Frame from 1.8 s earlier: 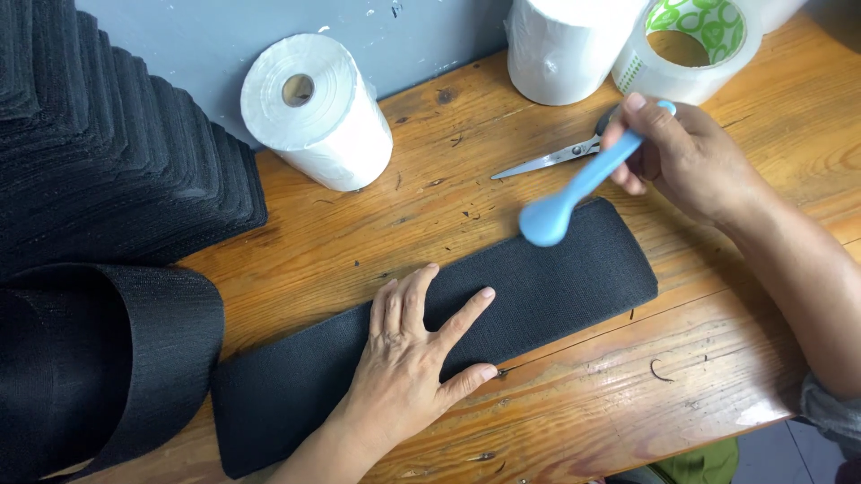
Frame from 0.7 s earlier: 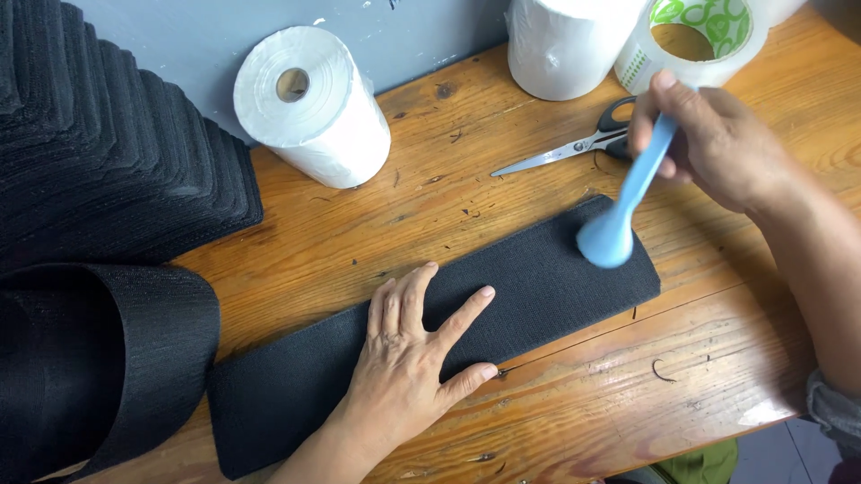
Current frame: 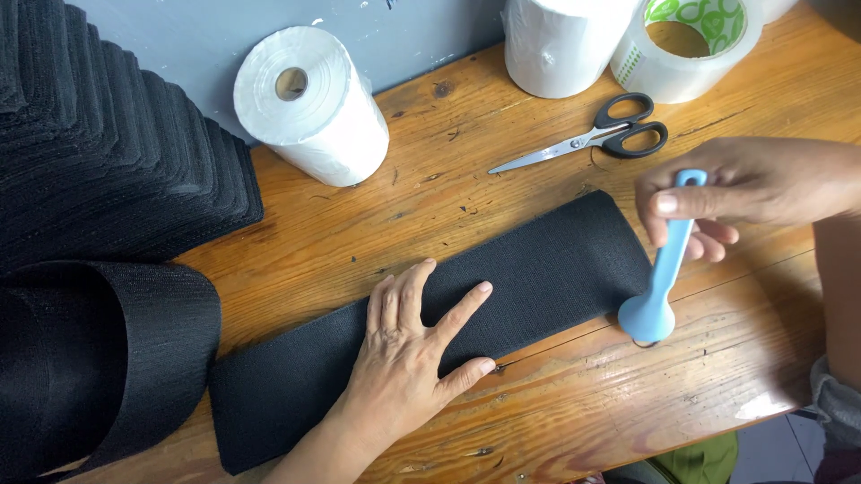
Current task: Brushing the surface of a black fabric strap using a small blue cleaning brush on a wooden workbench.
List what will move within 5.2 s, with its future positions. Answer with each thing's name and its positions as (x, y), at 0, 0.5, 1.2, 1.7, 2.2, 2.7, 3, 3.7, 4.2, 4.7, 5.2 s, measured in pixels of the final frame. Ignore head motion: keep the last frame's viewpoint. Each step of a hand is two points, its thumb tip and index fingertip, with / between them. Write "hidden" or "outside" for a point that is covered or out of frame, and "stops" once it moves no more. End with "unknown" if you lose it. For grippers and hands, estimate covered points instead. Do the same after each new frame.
small blue cleaning brush: (666, 262) (710, 242) (696, 207) (690, 187) (647, 154) (649, 135) (649, 201) (592, 177) (590, 177) (612, 164) (628, 151)
right hand: (657, 205)/(669, 254) (704, 168)/(708, 234) (701, 114)/(700, 182) (717, 72)/(701, 152) (678, 71)/(663, 120) (697, 36)/(669, 95) (642, 114)/(649, 175) (628, 124)/(600, 160) (621, 115)/(596, 155) (642, 93)/(620, 138) (659, 76)/(639, 127)

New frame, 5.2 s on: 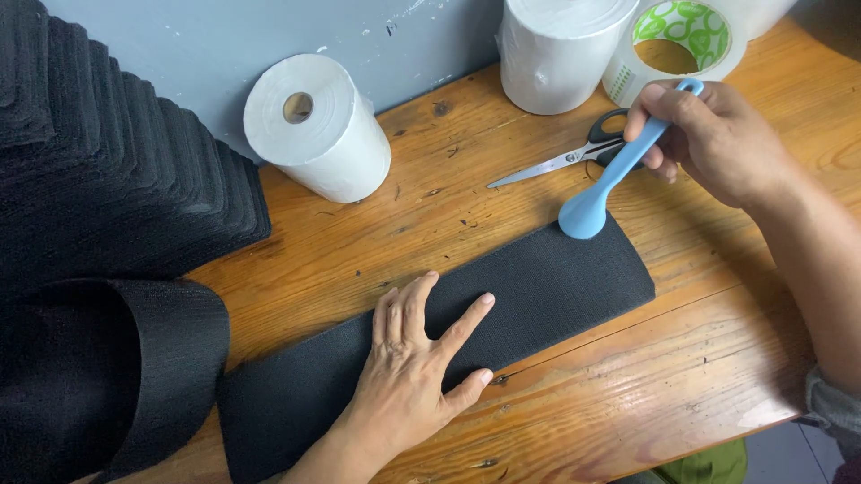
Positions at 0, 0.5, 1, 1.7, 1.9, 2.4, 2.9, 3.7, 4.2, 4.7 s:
small blue cleaning brush: (622, 163) (576, 188) (587, 205) (724, 150) (659, 170) (676, 188) (675, 183) (681, 182) (701, 178) (701, 182)
right hand: (648, 91)/(631, 140) (604, 127)/(584, 164) (598, 138)/(593, 184) (704, 64)/(694, 138) (606, 186)/(614, 190) (590, 226)/(578, 207) (593, 209)/(590, 210) (595, 214)/(596, 212) (605, 208)/(601, 203) (604, 210)/(610, 197)

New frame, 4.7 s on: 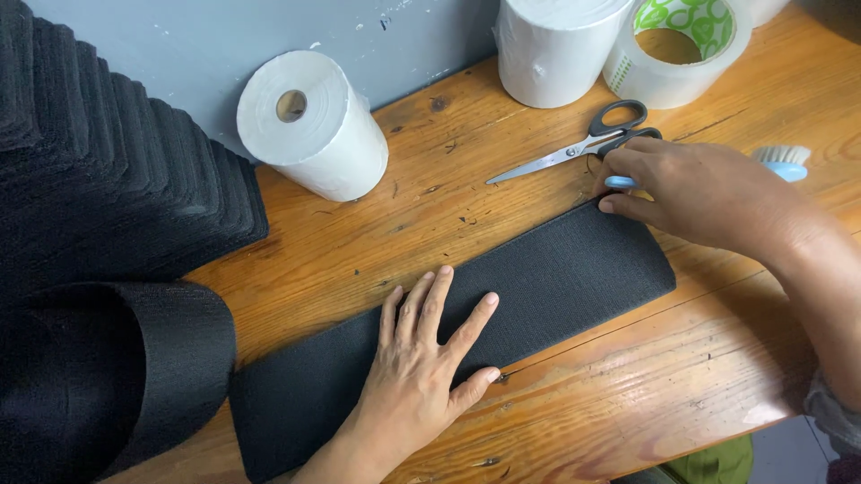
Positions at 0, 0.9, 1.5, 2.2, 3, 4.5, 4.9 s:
small blue cleaning brush: (705, 175) (715, 171) (725, 142) (603, 236) (553, 234) (590, 211) (611, 187)
right hand: (606, 205)/(612, 192) (607, 195)/(607, 187) (843, 28)/(749, 103) (602, 182)/(597, 237) (567, 198)/(549, 225) (600, 165)/(592, 202) (620, 133)/(609, 178)

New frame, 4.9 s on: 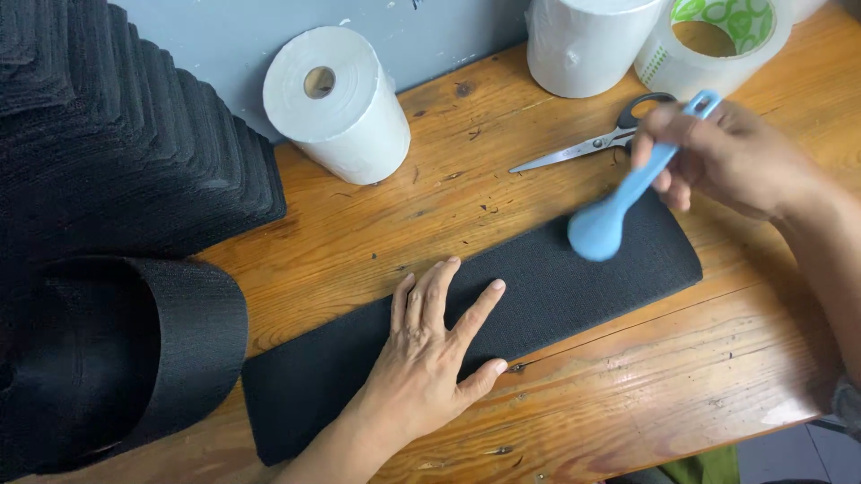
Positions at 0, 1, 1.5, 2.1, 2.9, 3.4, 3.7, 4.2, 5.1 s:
small blue cleaning brush: (638, 181) (600, 239) (576, 217) (602, 197) (614, 227) (602, 247) (592, 221) (588, 205) (600, 195)
black fabric strap: (472, 324) (489, 315) (493, 320) (502, 310) stops
left hand: (504, 363)/(500, 283) (524, 357)/(507, 282) (524, 358)/(500, 273) (478, 376)/(460, 282) (477, 374)/(473, 297) (479, 372)/(473, 297) (481, 372)/(475, 295) (465, 374)/(473, 295) (464, 379)/(460, 290)
right hand: (651, 126)/(636, 172) (602, 202)/(594, 235) (598, 171)/(576, 203) (620, 145)/(604, 181) (619, 181)/(612, 222) (611, 194)/(598, 237) (615, 171)/(593, 214) (613, 148)/(587, 189) (634, 127)/(603, 178)

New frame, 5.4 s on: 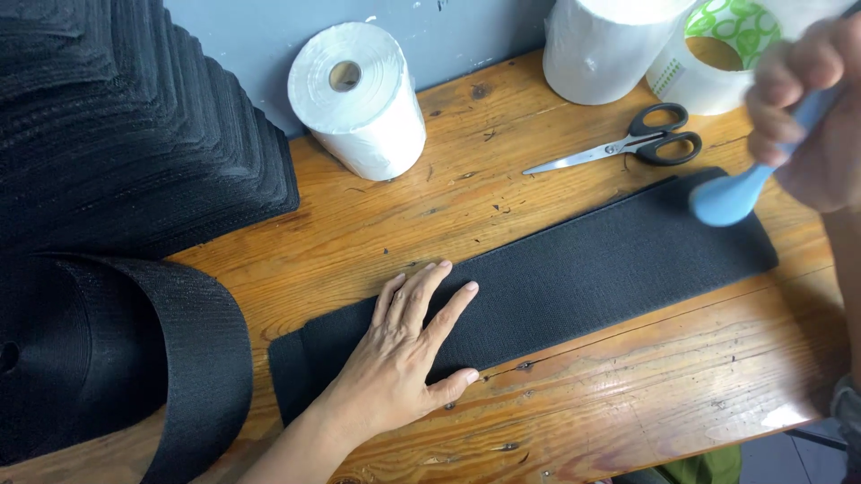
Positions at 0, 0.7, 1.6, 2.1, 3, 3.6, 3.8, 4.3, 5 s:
small blue cleaning brush: (770, 159) (739, 170) (765, 149) (731, 161) (754, 171) (734, 164) (736, 165) stops
black fabric strap: (525, 298) (527, 300) (561, 264) (563, 268) (549, 283) (546, 283) (546, 282) (545, 283) (533, 285)
left hand: (474, 370)/(473, 285) (475, 372)/(473, 287) (391, 323)/(345, 253) (366, 331)/(333, 262) (381, 349)/(356, 272) (369, 348)/(343, 278) (378, 353)/(341, 278) (379, 383)/(340, 280) (369, 384)/(338, 284)
right hand: (848, 20)/(814, 82) (634, 234)/(631, 201) (682, 178)/(681, 167) (683, 183)/(681, 168) (658, 209)/(657, 191) (690, 212)/(701, 176) (694, 204)/(696, 180) (685, 194)/(737, 191) (697, 189)/(707, 201)

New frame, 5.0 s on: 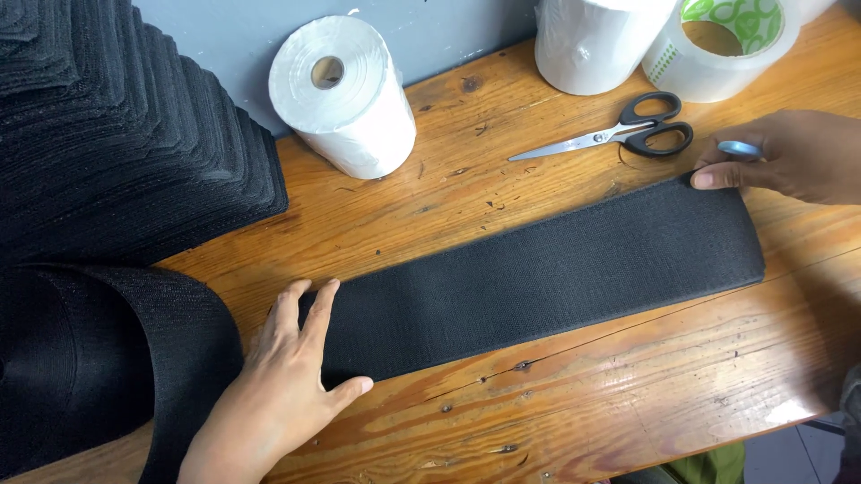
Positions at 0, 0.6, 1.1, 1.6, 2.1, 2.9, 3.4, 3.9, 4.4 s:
small blue cleaning brush: (744, 149) (731, 157) (710, 171) (720, 175) (754, 169) (762, 169) (738, 126) (772, 93) (761, 136)
black fabric strap: (531, 280) (510, 291) (493, 304) (481, 309) (484, 307) (485, 309) (485, 309) (485, 311) (479, 320)
left hand: (366, 384)/(332, 284) (432, 377)/(397, 263) (455, 380)/(429, 271) (462, 371)/(458, 286) (469, 375)/(469, 289) (470, 371)/(473, 292) (471, 372)/(472, 291) (474, 374)/(471, 293) (467, 383)/(462, 297)
right hand: (698, 176)/(709, 188) (684, 187)/(695, 197) (667, 199)/(675, 208) (661, 208)/(660, 212) (668, 209)/(662, 208) (670, 209)/(663, 209) (684, 132)/(691, 142) (738, 84)/(700, 117) outside/(782, 93)

